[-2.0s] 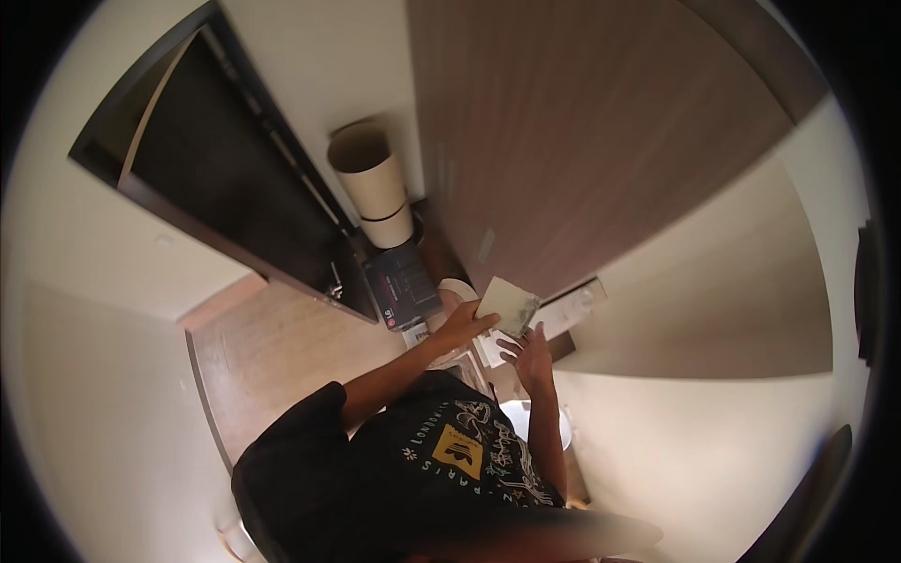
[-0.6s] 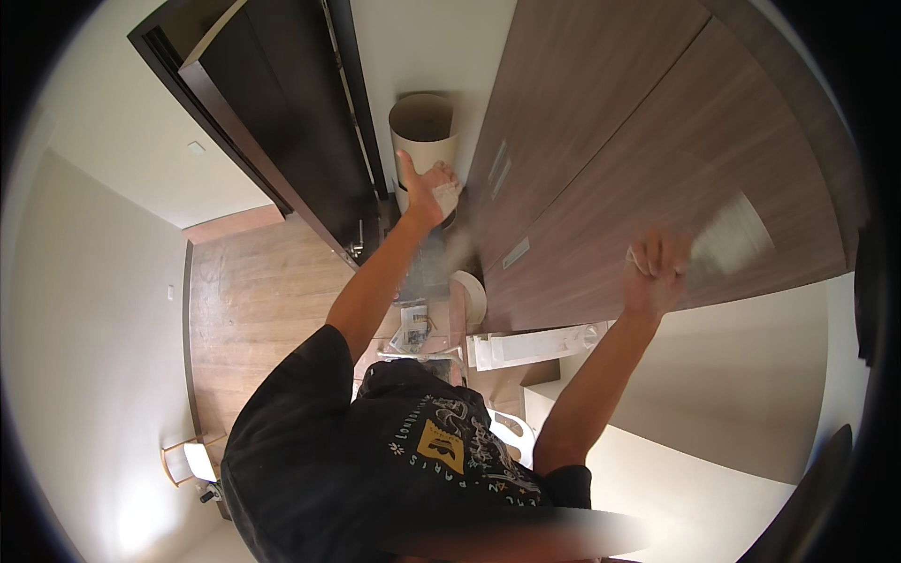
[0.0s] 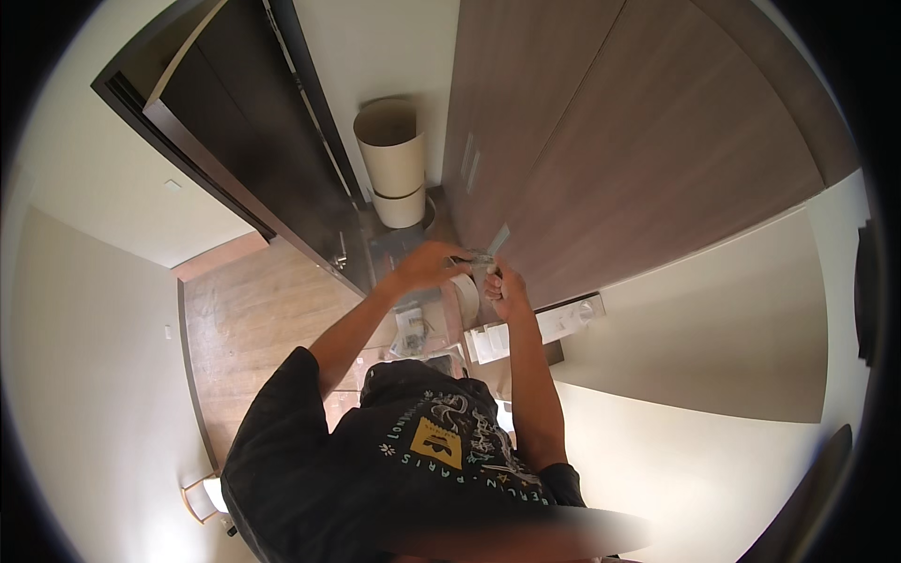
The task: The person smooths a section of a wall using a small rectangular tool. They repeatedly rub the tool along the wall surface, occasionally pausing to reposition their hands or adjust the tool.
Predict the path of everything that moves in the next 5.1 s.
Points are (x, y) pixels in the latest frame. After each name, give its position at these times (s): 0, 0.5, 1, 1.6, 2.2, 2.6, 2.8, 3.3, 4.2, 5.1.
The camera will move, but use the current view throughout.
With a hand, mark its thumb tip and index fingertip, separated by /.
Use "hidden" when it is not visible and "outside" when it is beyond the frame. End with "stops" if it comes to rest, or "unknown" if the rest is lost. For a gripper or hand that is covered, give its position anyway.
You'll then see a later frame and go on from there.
folded gray sandpaper: (479, 263) (488, 268) (486, 272) (493, 264) (521, 302) (547, 304) (557, 340) (546, 340) (546, 341) (571, 377)
left hand: (468, 272)/(466, 246) (458, 242)/(468, 250) (474, 247)/(486, 236) (441, 174)/(483, 196) (504, 312)/(520, 295) (536, 302)/(525, 310) (552, 344)/(563, 326) (530, 314)/(537, 316) (551, 325)/(552, 292) (578, 366)/(580, 364)
right hand: (497, 253)/(492, 272) (499, 280)/(488, 303) (500, 285)/(494, 303) (516, 283)/(519, 284) (559, 298)/(550, 322) (549, 333)/(578, 331) (524, 354)/(573, 338) (563, 364)/(557, 357) (581, 391)/(578, 357) (594, 393)/(586, 383)

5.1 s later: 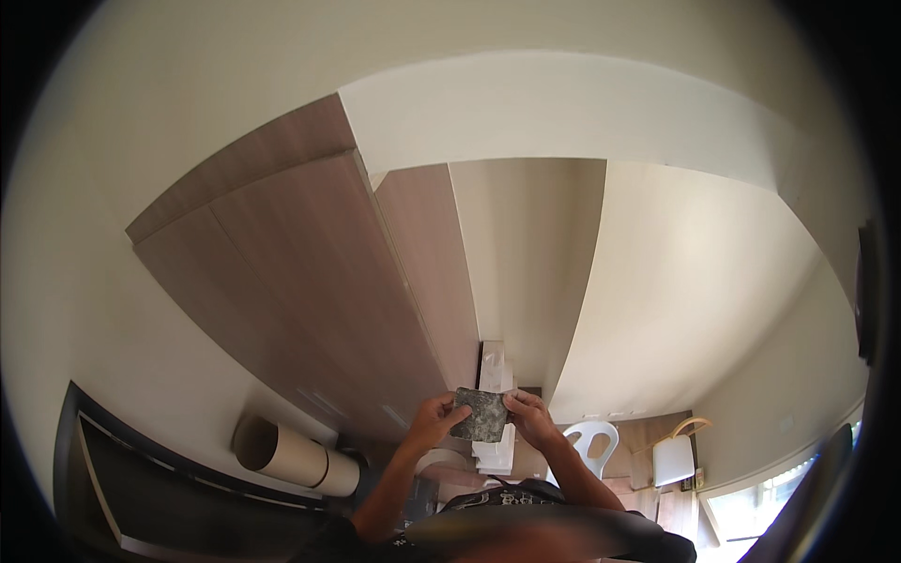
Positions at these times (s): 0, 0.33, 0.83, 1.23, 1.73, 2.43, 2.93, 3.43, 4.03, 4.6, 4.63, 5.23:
folded gray sandpaper: (480, 415) (511, 393) (591, 380) (599, 380) (645, 218) (535, 98) (550, 97) (579, 107) (519, 101) (401, 117) (410, 110) (525, 136)
left hand: (468, 408)/(471, 404) (518, 380)/(519, 351) (487, 98)/(392, 81) (615, 149)/(568, 76) (576, 149)/(582, 75) (467, 157)/(446, 85) (470, 148)/(437, 77) (422, 174)/(407, 109) (416, 174)/(395, 121) (399, 169)/(370, 122) (392, 166)/(363, 120) (427, 166)/(419, 107)
right hand: (504, 397)/(495, 402) (512, 408)/(515, 395) (581, 391)/(579, 380) (595, 391)/(589, 385) (643, 228)/(643, 190) (578, 107)/(516, 90) (592, 106)/(532, 86) (615, 118)/(561, 90) (555, 100)/(487, 90) (464, 106)/(397, 103) (464, 105)/(396, 102) (529, 202)/(503, 129)

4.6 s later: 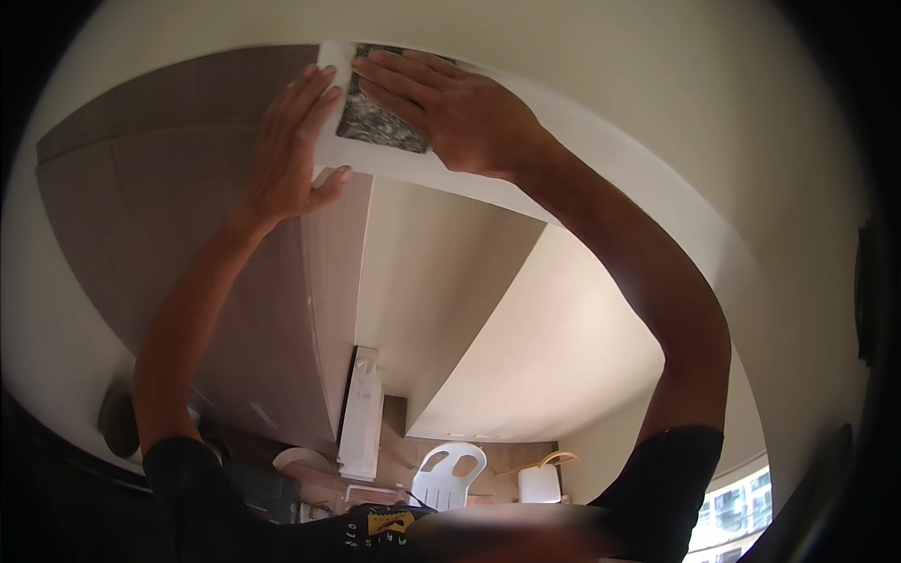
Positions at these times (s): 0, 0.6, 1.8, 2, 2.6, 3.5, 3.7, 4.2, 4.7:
folded gray sandpaper: (394, 99) (503, 172) (696, 252) (669, 252) (631, 223) (695, 259) (724, 233) (725, 234) (714, 255)
left hand: (346, 155)/(340, 91) (385, 168)/(411, 101) (488, 163)/(526, 96) (477, 156)/(510, 86) (474, 148)/(505, 84) (467, 135)/(507, 91) (476, 133)/(518, 89) (482, 136)/(518, 91) (484, 140)/(521, 92)
right hand: (454, 115)/(384, 83) (478, 240)/(486, 157) (662, 238)/(711, 249) (631, 263)/(684, 248) (584, 248)/(640, 214) (667, 266)/(706, 256) (693, 236)/(733, 232) (707, 222)/(746, 229) (695, 246)/(732, 253)

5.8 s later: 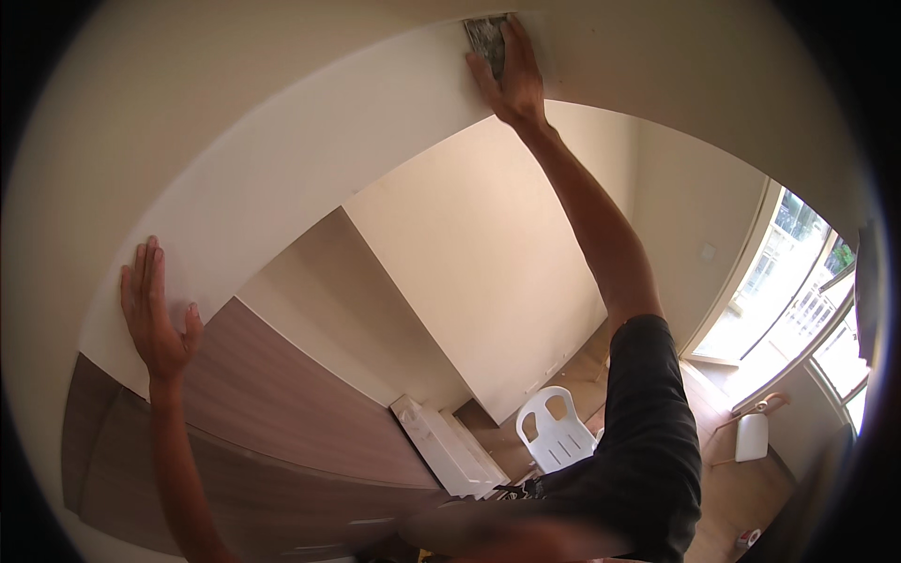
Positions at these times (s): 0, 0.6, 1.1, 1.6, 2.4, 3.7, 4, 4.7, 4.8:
folded gray sandpaper: (491, 46) (487, 83) (467, 121) (499, 111) (507, 112) (296, 249) (488, 120) (448, 131) (465, 131)
left hand: (182, 297)/(157, 249) (184, 294)/(161, 249) (175, 296)/(156, 256) (181, 303)/(162, 263) (181, 300)/(160, 260) (178, 303)/(149, 263) (180, 312)/(148, 274) (185, 324)/(141, 283) (185, 323)/(143, 283)
right hand: (469, 60)/(508, 24) (456, 103)/(492, 59) (474, 141)/(492, 92) (500, 133)/(509, 91) (505, 139)/(513, 98) (324, 266)/(279, 247) (470, 152)/(495, 101) (439, 174)/(453, 112) (430, 172)/(467, 114)

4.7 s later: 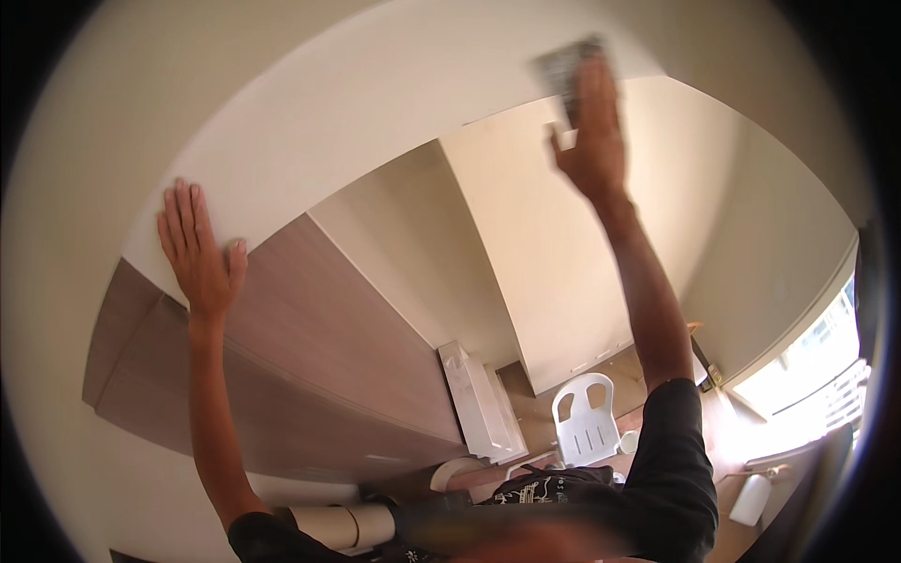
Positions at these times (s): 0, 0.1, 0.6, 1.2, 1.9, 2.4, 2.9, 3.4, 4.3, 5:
folded gray sandpaper: (574, 79) (594, 84) (363, 170) (267, 222) (312, 184) (282, 187) (451, 329) (450, 361) (475, 123) (409, 161)
left hand: (238, 233)/(195, 185) (239, 232)/(197, 185) (231, 254)/(194, 217) (229, 267)/(190, 226) (194, 287)/(144, 256) (190, 278)/(148, 253) (425, 343)/(433, 335) (422, 349)/(422, 340) (256, 318)/(233, 307) (187, 296)/(167, 288)
right hand: (555, 123)/(585, 60) (546, 118)/(600, 66) (391, 193)/(340, 168) (297, 251)/(251, 246) (312, 249)/(273, 213) (320, 226)/(270, 221) (471, 317)/(464, 304) (465, 342)/(464, 334) (479, 166)/(429, 150) (430, 171)/(360, 186)

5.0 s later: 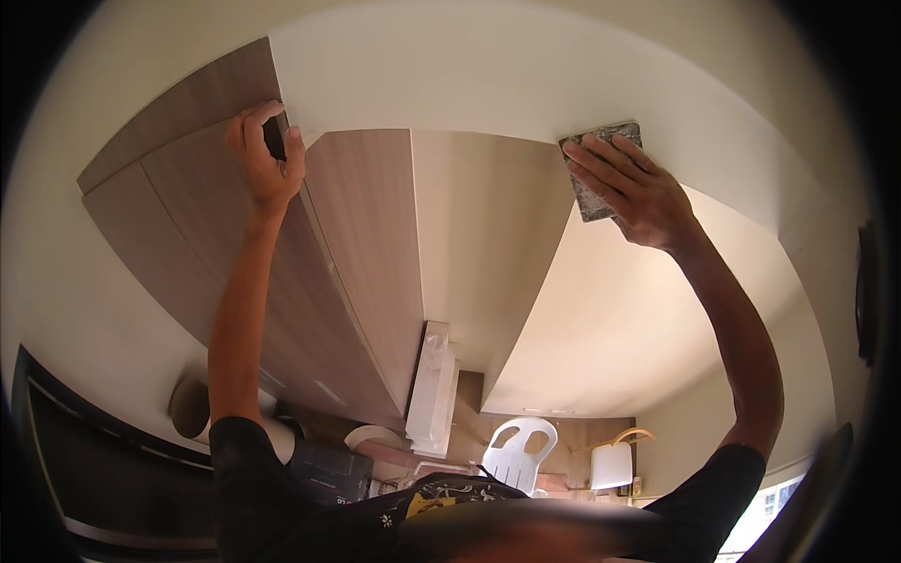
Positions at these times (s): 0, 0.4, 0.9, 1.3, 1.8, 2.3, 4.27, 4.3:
folded gray sandpaper: (605, 170) (593, 163) (620, 170) (378, 132) (477, 136) (370, 132) (698, 191) (720, 197)
left hand: (294, 127)/(280, 105) (300, 127)/(281, 105) (303, 127)/(278, 105) (296, 137)/(279, 101) (301, 139)/(283, 99) (301, 137)/(273, 100) (244, 128)/(236, 110) (245, 126)/(237, 109)
right hand: (607, 187)/(561, 157) (598, 182)/(553, 153) (623, 193)/(583, 158) (406, 157)/(353, 130) (486, 164)/(442, 130) (376, 162)/(339, 129) (693, 214)/(722, 183) (708, 218)/(738, 190)

